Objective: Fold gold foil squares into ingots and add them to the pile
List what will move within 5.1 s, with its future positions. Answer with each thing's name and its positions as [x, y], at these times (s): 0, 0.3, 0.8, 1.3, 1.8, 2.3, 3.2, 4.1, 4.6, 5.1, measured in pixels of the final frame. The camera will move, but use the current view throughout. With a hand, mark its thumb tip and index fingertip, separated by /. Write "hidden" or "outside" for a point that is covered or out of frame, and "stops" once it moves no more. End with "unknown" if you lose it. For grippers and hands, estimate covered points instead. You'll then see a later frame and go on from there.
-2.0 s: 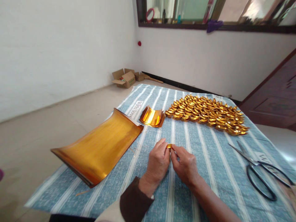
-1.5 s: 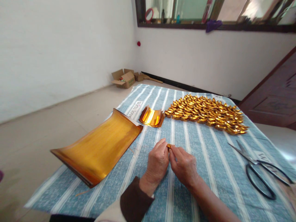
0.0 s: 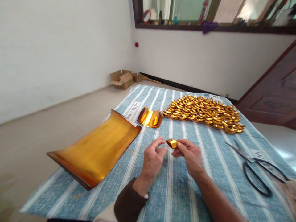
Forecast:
folded gold foil ingot: [172, 144] [171, 142] [169, 143] [168, 144] [168, 145] [168, 145] [168, 146] [167, 146] [170, 150] [171, 154]
left hand: [166, 147]/[167, 142] [173, 151]/[174, 146] [171, 149]/[173, 145] [168, 146]/[172, 144] [170, 147]/[174, 143] [171, 147]/[174, 144] [171, 147]/[173, 143] [164, 142]/[167, 141] [168, 145]/[172, 144] [172, 148]/[174, 149]
right hand: [177, 142]/[175, 143] [176, 147]/[173, 143] [172, 152]/[170, 144] [173, 152]/[167, 147] [172, 152]/[167, 149] [172, 151]/[167, 147] [174, 150]/[170, 153] [173, 151]/[168, 151] [178, 146]/[176, 142] [176, 147]/[173, 148]

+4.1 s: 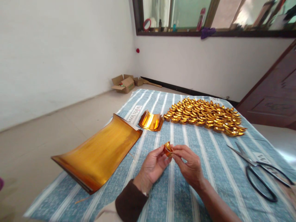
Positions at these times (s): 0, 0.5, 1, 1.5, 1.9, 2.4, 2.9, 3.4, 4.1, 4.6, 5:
folded gold foil ingot: [168, 149] [171, 154] [173, 158] [165, 148] [165, 148] [167, 146] [178, 140] [188, 139] [189, 138] [188, 138] [191, 137]
left hand: [165, 146]/[168, 145] [169, 148]/[173, 148] [173, 151]/[175, 153] [161, 144]/[166, 142] [161, 144]/[165, 143] [161, 146]/[164, 142] [163, 147]/[166, 146] [165, 149]/[168, 150] [171, 151]/[172, 151] [176, 153]/[174, 152] [176, 154]/[176, 155]
right hand: [174, 155]/[169, 154] [179, 149]/[176, 145] [177, 151]/[174, 151] [177, 151]/[174, 148] [171, 153]/[169, 150] [170, 150]/[167, 149] [181, 144]/[177, 145] [190, 143]/[185, 144] [190, 146]/[184, 141] [189, 141]/[185, 143] [191, 140]/[187, 143]

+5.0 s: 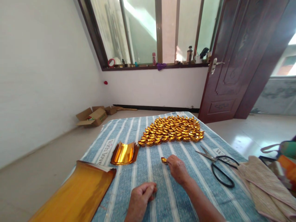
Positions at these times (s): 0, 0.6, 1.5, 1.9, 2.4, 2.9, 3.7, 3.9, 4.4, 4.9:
folded gold foil ingot: [165, 160] [165, 161] [186, 144] [201, 141] stops
left hand: [156, 185]/[157, 186] [138, 166]/[141, 163] [138, 163]/[138, 159] [138, 162]/[138, 160] [139, 163]/[139, 160] [138, 163]/[139, 161] [138, 164]/[137, 159] [137, 164]/[136, 159] [138, 167]/[140, 165] [127, 165]/[124, 158]
right hand: [169, 162]/[167, 166] [171, 162]/[169, 167] [193, 147]/[190, 149] [209, 142]/[204, 143] [208, 141]/[203, 141] [209, 141]/[204, 137] [178, 156]/[177, 161] [169, 162]/[168, 168] [160, 168]/[158, 171] [129, 170]/[126, 163]

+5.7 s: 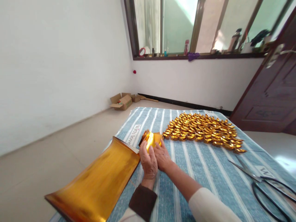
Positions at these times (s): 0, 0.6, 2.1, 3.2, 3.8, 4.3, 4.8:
gold foil square: [152, 141] [157, 153] [185, 157] [196, 170] [194, 170] [193, 170] [191, 171]
left hand: [150, 148]/[147, 141] [143, 144]/[143, 138] [179, 156]/[176, 153] [187, 177]/[187, 177] [184, 170]/[183, 165] [203, 201]/[206, 190] [201, 202]/[201, 183]
right hand: [148, 154]/[146, 147] [163, 173]/[162, 175] [198, 160]/[197, 161] [206, 179]/[204, 176] [204, 173]/[203, 174] [203, 174]/[203, 176] [203, 173]/[202, 165]

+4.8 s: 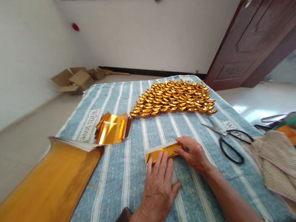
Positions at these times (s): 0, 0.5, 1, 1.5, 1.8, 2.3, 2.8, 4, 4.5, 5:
left hand: [175, 178]/[174, 161] [178, 177]/[172, 158] [178, 177]/[172, 156] [178, 177]/[171, 156] [178, 176]/[171, 156] [180, 178]/[171, 156] [182, 179]/[172, 155] [164, 177]/[167, 162] [155, 171]/[160, 168] [154, 163]/[153, 167]
right hand: [176, 149]/[174, 141] [176, 148]/[174, 144] [175, 146]/[174, 146] [175, 146]/[175, 146] [175, 146]/[174, 146] [175, 147]/[175, 146] [172, 153]/[175, 144] [178, 152]/[177, 144] stops

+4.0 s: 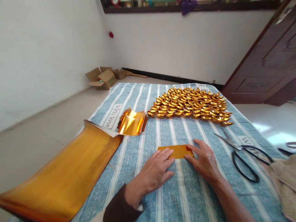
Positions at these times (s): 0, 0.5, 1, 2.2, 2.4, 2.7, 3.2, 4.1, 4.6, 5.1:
left hand: [171, 174]/[175, 161] [164, 165]/[169, 165] [164, 158]/[162, 161] [153, 160]/[160, 157] [153, 160]/[160, 156] [152, 156]/[159, 155] [160, 154]/[161, 149] stops

